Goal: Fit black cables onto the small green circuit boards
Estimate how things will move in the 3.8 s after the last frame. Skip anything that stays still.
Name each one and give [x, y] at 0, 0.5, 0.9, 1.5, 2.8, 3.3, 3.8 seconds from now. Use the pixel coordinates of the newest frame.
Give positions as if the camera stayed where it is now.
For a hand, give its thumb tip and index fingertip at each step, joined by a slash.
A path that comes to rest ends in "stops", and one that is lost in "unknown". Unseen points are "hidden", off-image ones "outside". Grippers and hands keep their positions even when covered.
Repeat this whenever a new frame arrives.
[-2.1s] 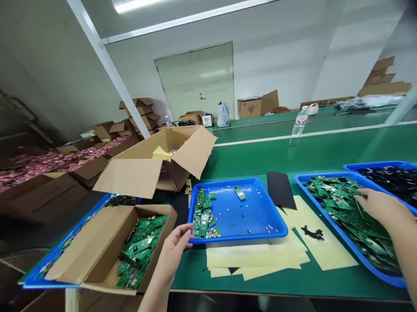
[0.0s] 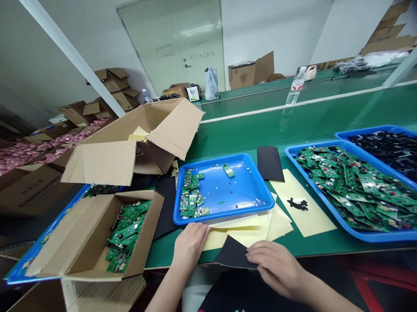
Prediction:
black foam sheet: [235, 253] [268, 256] [246, 274] [221, 272] [243, 243] [242, 256] [248, 257]
left hand: [209, 230]/[212, 230] [216, 238]/[218, 238] [235, 261]/[229, 242] [204, 257]/[213, 243] [219, 237]/[213, 240] [236, 239]/[235, 244] [233, 240]/[239, 245]
right hand: [262, 263]/[248, 262] [291, 254]/[278, 250] [265, 305]/[247, 268] [263, 244]/[255, 221] [276, 229]/[273, 217] [239, 232]/[232, 233] [234, 231]/[234, 237]

